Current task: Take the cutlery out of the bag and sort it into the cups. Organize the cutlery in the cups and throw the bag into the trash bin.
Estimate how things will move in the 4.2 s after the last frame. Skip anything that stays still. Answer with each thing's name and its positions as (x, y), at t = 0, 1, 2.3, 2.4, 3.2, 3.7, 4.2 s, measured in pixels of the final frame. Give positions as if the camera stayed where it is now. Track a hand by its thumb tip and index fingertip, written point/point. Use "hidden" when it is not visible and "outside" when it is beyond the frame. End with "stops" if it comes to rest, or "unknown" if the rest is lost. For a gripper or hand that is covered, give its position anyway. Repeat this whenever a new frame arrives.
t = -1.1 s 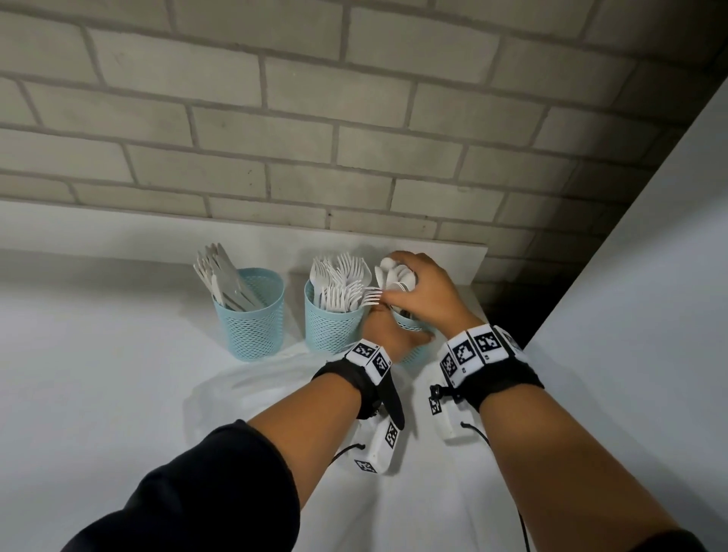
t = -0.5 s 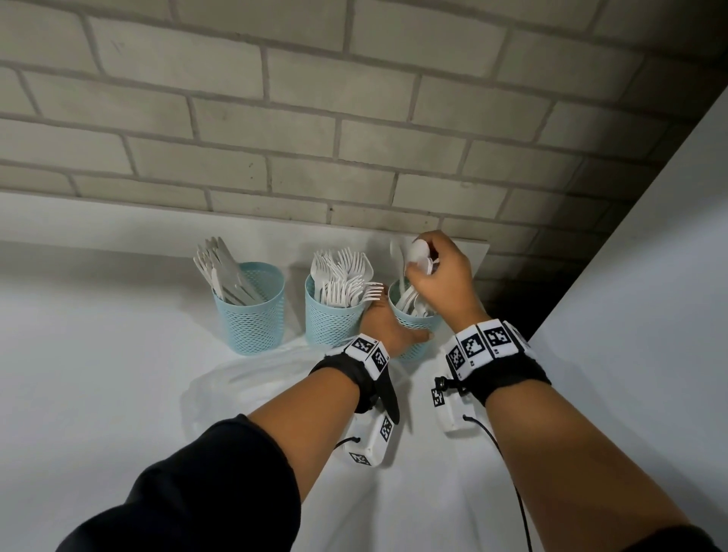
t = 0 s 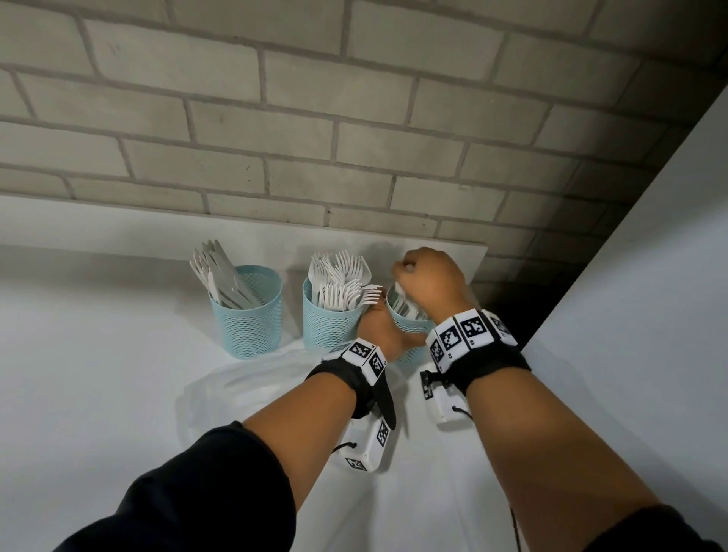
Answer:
bunch of white plastic spoons: (408, 290) (412, 276) (417, 286) (403, 283) (422, 299) stops
clear plastic bag: (253, 393) (253, 393) (253, 393) (253, 393) (253, 393) (292, 440) (308, 441)
left hand: (421, 324)/(382, 295) (427, 335)/(394, 293) (423, 338)/(390, 297) (425, 339)/(387, 294) (258, 354)/(197, 346) (293, 349)/(247, 339) (307, 330)/(303, 359)
right hand: (397, 265)/(399, 279) (395, 268)/(415, 254) (411, 267)/(411, 263) (392, 277)/(392, 270) (355, 347)/(348, 343) (296, 350)/(282, 349) (345, 368)/(325, 416)

